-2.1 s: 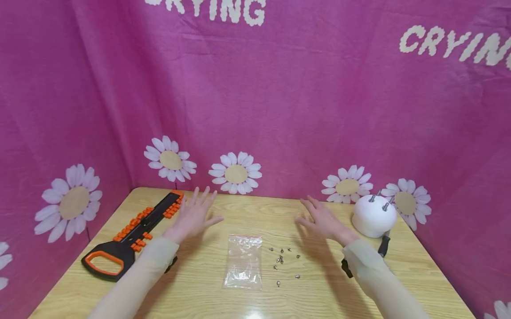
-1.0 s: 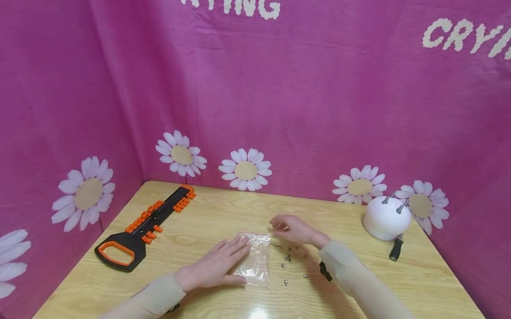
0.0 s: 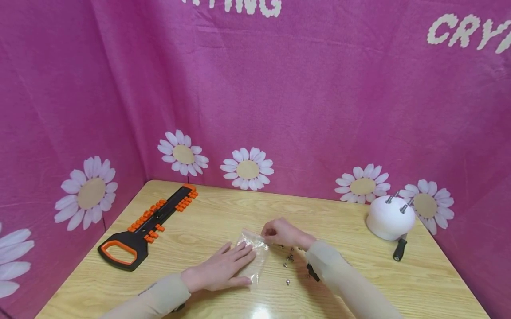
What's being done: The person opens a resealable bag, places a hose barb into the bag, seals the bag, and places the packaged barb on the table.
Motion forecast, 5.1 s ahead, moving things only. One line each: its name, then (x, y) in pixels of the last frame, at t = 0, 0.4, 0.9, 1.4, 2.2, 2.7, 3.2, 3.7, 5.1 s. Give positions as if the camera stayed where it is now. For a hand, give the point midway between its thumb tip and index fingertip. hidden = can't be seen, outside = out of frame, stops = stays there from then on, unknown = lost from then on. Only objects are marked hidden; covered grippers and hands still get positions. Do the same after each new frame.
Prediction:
right hand: (266, 236) (264, 234) (267, 239) (265, 245) stops

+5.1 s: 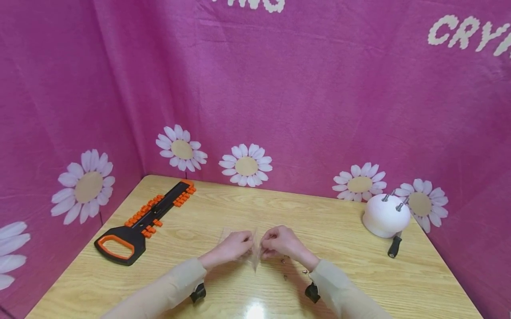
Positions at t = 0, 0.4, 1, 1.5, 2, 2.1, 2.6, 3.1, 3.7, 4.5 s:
left hand: (256, 241) (251, 235) (246, 236) (257, 232) (259, 241) (259, 242) (259, 240) (255, 252) stops
right hand: (264, 241) (268, 236) (271, 237) (269, 238) (267, 238) (267, 239) (269, 240) (275, 239) (306, 240) (308, 248)

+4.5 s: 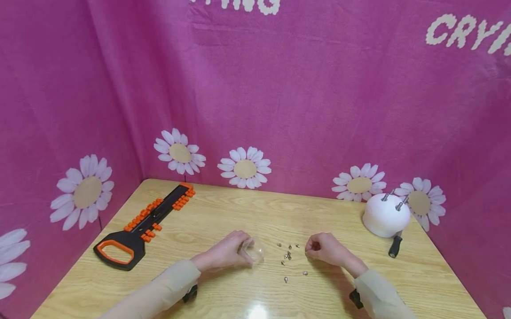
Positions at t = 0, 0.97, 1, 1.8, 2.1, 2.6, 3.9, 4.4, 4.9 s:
small metal hose barb: (307, 253) (277, 242) (274, 242) hidden hidden hidden hidden hidden hidden
small metal hose barb: (297, 245) (297, 245) (297, 245) (297, 245) (297, 245) (296, 245) (257, 243) hidden hidden
right hand: (308, 249) (280, 239) (277, 239) (297, 233) (299, 243) (298, 242) (262, 239) (288, 236) (291, 245)

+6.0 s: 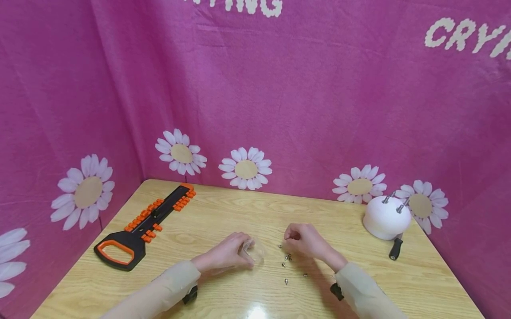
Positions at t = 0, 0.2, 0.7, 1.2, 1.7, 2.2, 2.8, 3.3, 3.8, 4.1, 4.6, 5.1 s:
small metal hose barb: (284, 239) (279, 238) (258, 244) hidden hidden hidden hidden hidden hidden hidden hidden hidden
small metal hose barb: (280, 246) (280, 246) (280, 246) (280, 246) (280, 246) (280, 247) (276, 239) (258, 245) hidden hidden hidden hidden
right hand: (288, 237) (282, 236) (263, 243) (272, 239) (284, 241) (282, 242) (279, 237) (264, 242) (276, 241) (289, 244) (291, 250) (291, 250)

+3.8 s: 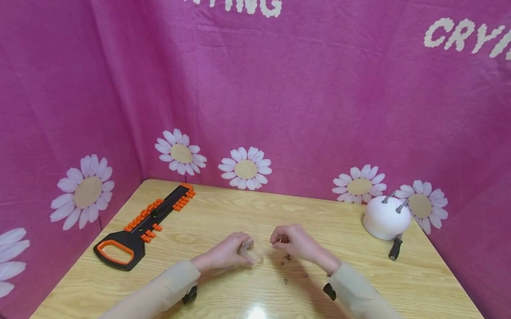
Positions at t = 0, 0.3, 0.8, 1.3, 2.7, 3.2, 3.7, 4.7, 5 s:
small metal hose barb: (289, 259) (289, 259) (289, 259) (289, 259) (289, 259) (289, 259) (288, 258) (272, 243) (257, 245)
right hand: (275, 241) (288, 244) (291, 250) (291, 250) (271, 240) (289, 249) (290, 255) (276, 241) (263, 243)

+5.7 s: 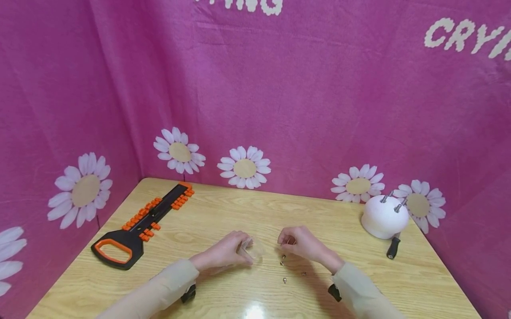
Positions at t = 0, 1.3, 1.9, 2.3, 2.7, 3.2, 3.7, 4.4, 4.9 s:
small metal hose barb: (283, 256) (277, 246) (258, 243) hidden hidden hidden hidden hidden hidden
small metal hose barb: (303, 274) (303, 274) (303, 274) (303, 274) (303, 274) (303, 274) (304, 273) (283, 251) (256, 246)
right hand: (282, 242) (281, 243) (263, 240) (273, 241) (290, 248) (303, 264) (305, 269) (287, 249) (262, 243)

